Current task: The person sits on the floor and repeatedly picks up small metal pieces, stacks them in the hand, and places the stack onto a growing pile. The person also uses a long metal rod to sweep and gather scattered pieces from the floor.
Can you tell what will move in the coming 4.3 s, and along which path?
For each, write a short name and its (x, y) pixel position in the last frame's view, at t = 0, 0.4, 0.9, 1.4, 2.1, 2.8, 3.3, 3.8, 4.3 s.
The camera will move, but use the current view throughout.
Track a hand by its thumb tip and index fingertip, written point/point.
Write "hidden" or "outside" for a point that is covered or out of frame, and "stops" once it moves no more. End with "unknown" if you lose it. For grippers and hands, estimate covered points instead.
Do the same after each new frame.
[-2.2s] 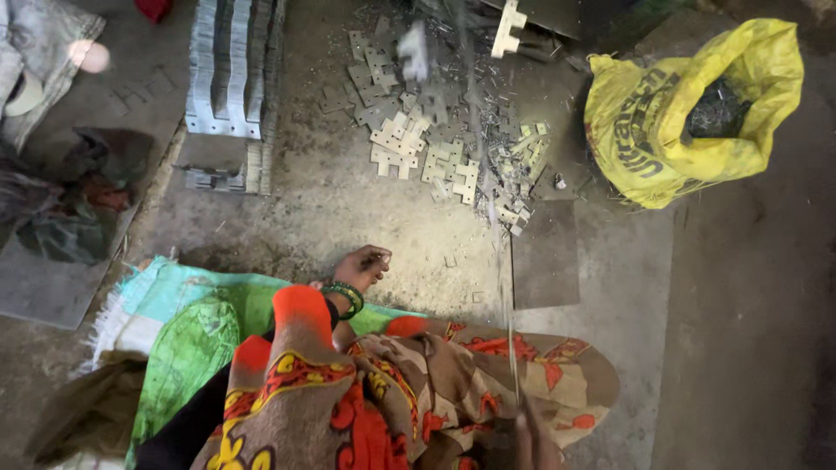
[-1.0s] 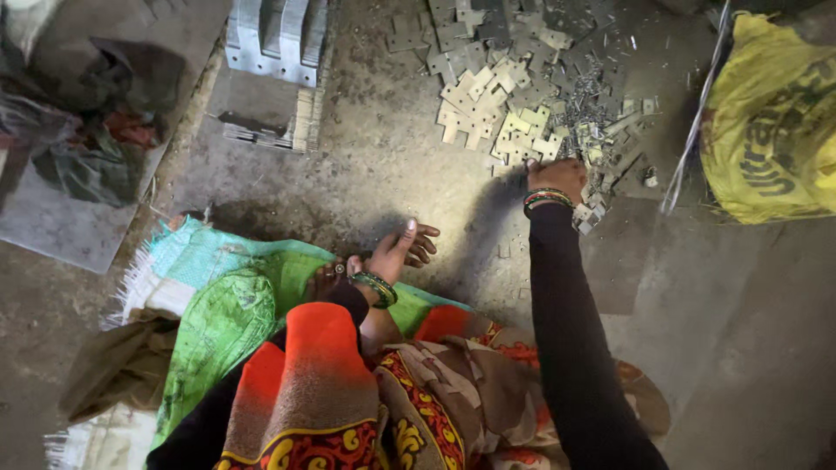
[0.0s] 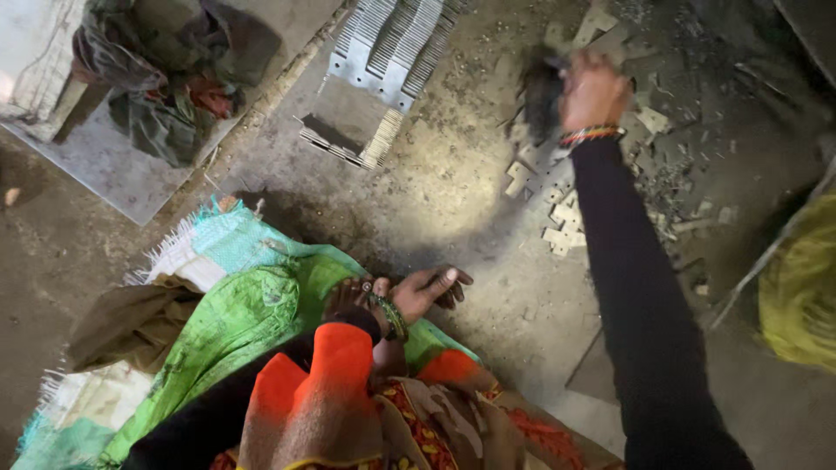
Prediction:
stack of notched metal plates: hidden hidden (439, 259) (439, 264) (418, 244) (406, 224) (437, 259) (436, 278) (441, 271)
left hand: (450, 273)/(466, 283) (450, 239)/(467, 246) (445, 242)/(467, 248) (443, 246)/(466, 256) (421, 220)/(447, 225) (416, 208)/(432, 206) (445, 249)/(458, 247) (441, 265)/(459, 265) (441, 255)/(458, 257)
right hand: (577, 52)/(568, 44) (539, 183)/(540, 170) (514, 270)/(525, 245) (573, 138)/(580, 105) (524, 143)/(548, 142) (485, 158)/(497, 160) (491, 239)/(506, 225) (563, 235)/(605, 228) (511, 269)/(538, 258)

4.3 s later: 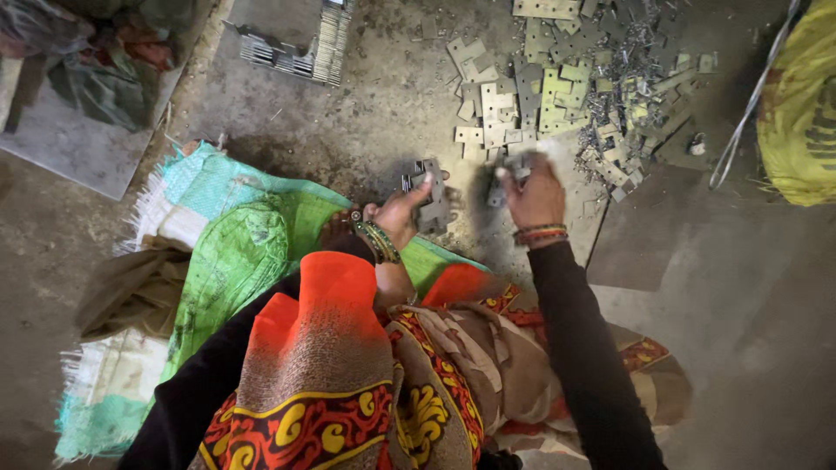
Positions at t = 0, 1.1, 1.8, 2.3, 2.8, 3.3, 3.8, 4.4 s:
stack of notched metal plates: (430, 196) (419, 199) (421, 201) (424, 196) (428, 197) (431, 196) (444, 211) (424, 185)
left hand: (425, 177)/(444, 179) (431, 181)/(443, 186) (430, 178)/(449, 184) (415, 165)/(443, 178) (421, 165)/(444, 175) (430, 169)/(456, 182) (400, 172)/(428, 186) (426, 163)/(440, 167)
right hand: (500, 180)/(525, 163) (518, 151)/(550, 139) (537, 185)/(504, 176) (506, 181)/(512, 152) (495, 186)/(499, 173) (514, 143)/(524, 141) (532, 112)/(556, 50) (516, 116)/(514, 84)

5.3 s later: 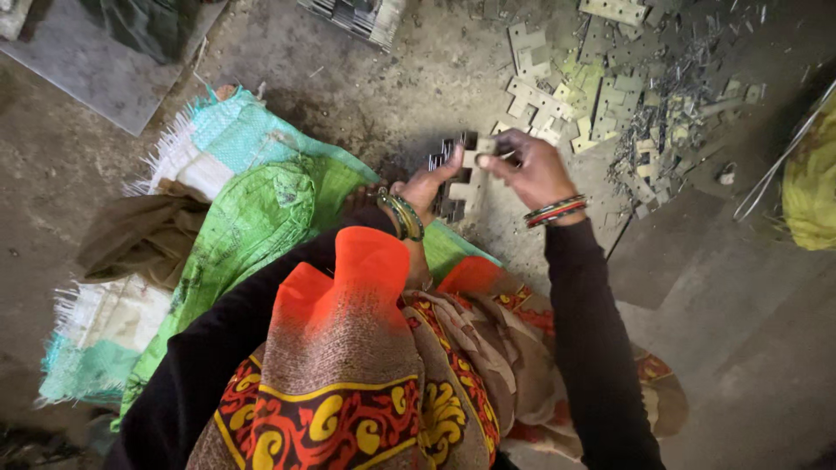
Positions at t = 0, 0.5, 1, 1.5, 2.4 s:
notched metal plate: (536, 102) (536, 102) (536, 102) (505, 164) hidden
left hand: (457, 152)/(457, 163) (453, 153)/(474, 161) (445, 154)/(472, 162) (453, 151)/(472, 167) (462, 161)/(487, 185)
right hand: (484, 161)/(494, 149) (508, 157)/(521, 124) (524, 138)/(527, 130) (519, 170)/(515, 162) (554, 135)/(534, 117)

